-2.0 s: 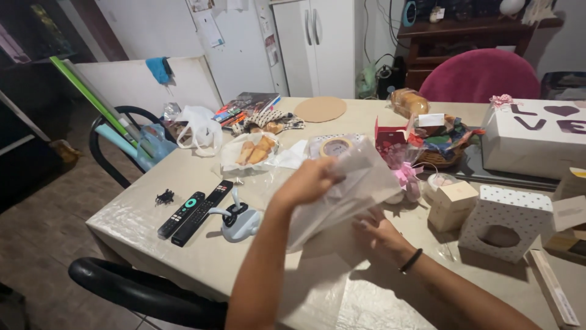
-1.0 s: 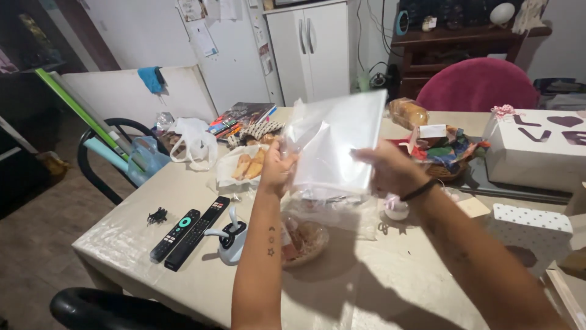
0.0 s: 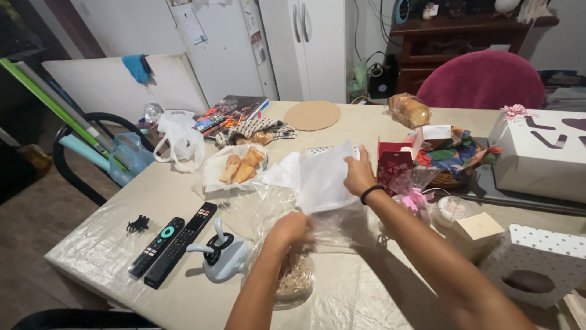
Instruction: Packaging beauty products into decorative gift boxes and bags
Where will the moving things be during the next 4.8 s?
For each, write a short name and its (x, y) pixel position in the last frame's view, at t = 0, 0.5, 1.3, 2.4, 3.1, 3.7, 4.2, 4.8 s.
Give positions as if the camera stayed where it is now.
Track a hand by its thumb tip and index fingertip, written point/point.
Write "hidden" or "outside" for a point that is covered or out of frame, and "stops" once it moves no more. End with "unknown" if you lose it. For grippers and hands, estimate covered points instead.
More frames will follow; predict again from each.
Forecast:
stack of clear plastic bags: (327, 179) (335, 170) (334, 170) (339, 173) stops
left hand: (306, 249)/(312, 234) (326, 183)/(327, 185) (309, 199)/(322, 192) (375, 296)/(363, 267) (361, 272)/(358, 273) (385, 292)/(378, 290) (343, 263)/(342, 243) (346, 258)/(345, 260)
right hand: (349, 179)/(346, 160) (341, 219)/(338, 219) (353, 194)/(350, 195) (377, 267)/(371, 265) (371, 299)/(369, 284) (369, 307)/(377, 294) (367, 303)/(358, 269) (366, 287)/(357, 258)

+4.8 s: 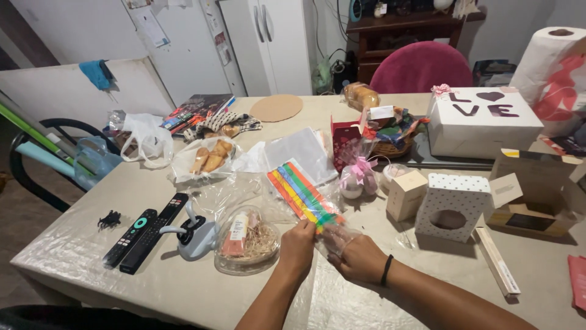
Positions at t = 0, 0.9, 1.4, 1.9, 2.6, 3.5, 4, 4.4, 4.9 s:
green pull-bow ribbon: hidden hidden hidden hidden hidden (327, 209) (337, 210) (383, 205) (466, 219)
left hand: (312, 234)/(311, 235) (315, 236)/(313, 235) (316, 237)/(315, 237) (319, 238)/(319, 232) (316, 229)/(317, 219) (305, 226)/(312, 212) (304, 227)/(311, 215) (304, 224)/(300, 217) (470, 215)/(480, 207)
right hand: (329, 255)/(320, 231) (331, 254)/(323, 231) (329, 257)/(340, 220) (337, 258)/(336, 230) (360, 235)/(342, 239) (341, 210)/(344, 212) (344, 203)/(337, 196) (406, 181)/(404, 173) (484, 203)/(491, 186)

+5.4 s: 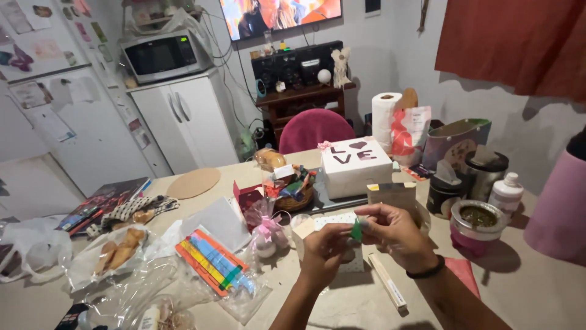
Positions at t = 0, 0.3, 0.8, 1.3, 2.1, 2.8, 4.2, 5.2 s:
green pull-bow ribbon: (355, 231) (358, 258) (356, 266) (358, 258) (372, 253) (384, 262) (360, 259) (337, 277)
left hand: (349, 244)/(351, 228) (353, 241)/(349, 228) (356, 241)/(355, 235) (353, 239)/(355, 235) (380, 266)/(373, 263) (376, 260)/(377, 270) (360, 255)/(351, 247) (351, 240)/(353, 235)
right hand: (362, 222)/(355, 212) (364, 223)/(354, 214) (368, 226)/(359, 223) (353, 223)/(355, 223) (394, 186)/(397, 190) (447, 169)/(451, 176) (352, 222)/(352, 218) (349, 229)/(343, 229)

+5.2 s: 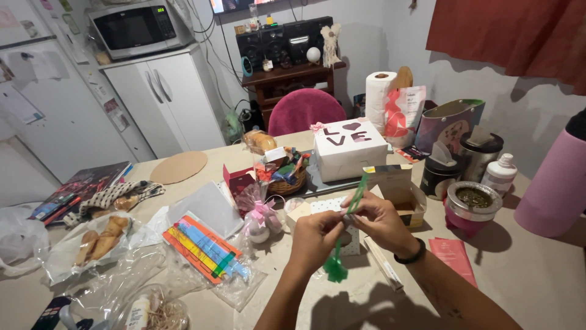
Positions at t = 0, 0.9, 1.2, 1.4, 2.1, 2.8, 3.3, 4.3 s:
green pull-bow ribbon: (335, 264) (334, 235) (337, 233) (339, 204) (337, 203) (331, 199) (335, 198) (309, 237)
left hand: (349, 226)/(351, 221) (338, 212)/(341, 206) (344, 217)/(344, 206) (334, 218)/(326, 208) (324, 212)/(318, 202) (296, 206)/(300, 205) (297, 213)/(301, 212) (303, 223)/(307, 223)
right hand: (347, 215)/(341, 215) (339, 222)/(334, 220) (328, 229)/(321, 215) (333, 228)/(329, 217) (346, 214)/(353, 219) (447, 176)/(443, 191) (452, 167)/(446, 186) (362, 194)/(368, 166)

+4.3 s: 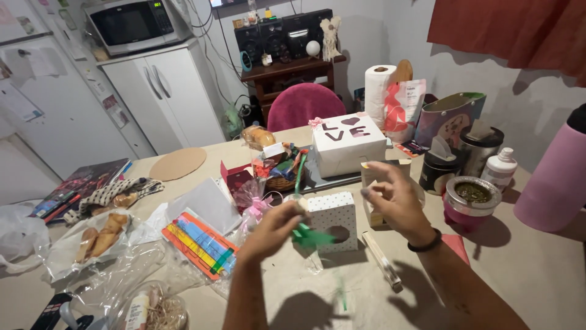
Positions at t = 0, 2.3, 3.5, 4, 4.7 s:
left hand: (303, 223)/(308, 222) outside unknown
right hand: (363, 193)/(369, 164) outside unknown

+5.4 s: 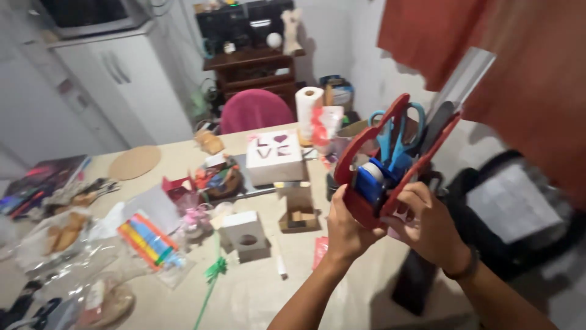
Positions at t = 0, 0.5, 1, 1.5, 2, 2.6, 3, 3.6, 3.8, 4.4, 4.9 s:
red heart-shaped tool holder: (396, 165) (268, 139) (262, 145) (289, 166) (287, 167) (291, 170) (297, 166) stops
blue tape dispenser: (373, 181) (252, 144) (252, 147) (276, 162) (270, 164) (274, 135) (268, 163) (222, 243) (183, 255) (195, 258) (189, 260)
open brown cardboard box: (298, 209) (298, 209) (325, 220) (302, 213) (310, 219) stops
left hand: (383, 225)/(347, 186) (271, 172)/(245, 144) (259, 174)/(243, 148) (274, 185)/(269, 165) (277, 182)/(274, 169) (272, 190)/(272, 168) (250, 165)/(259, 145) (213, 261)/(211, 233) (184, 266)/(179, 245) (191, 273)/(187, 254) (187, 272)/(185, 254)
right hand: (382, 218)/(394, 202) (310, 178)/(307, 168) (311, 216)/(311, 217) (292, 183)/(297, 181) (265, 156)/(267, 166) (278, 134)/(277, 135) (287, 164)/(278, 166) (236, 237)/(235, 230) (205, 233)/(201, 227) (202, 249)/(206, 249) (206, 247)/(210, 248)

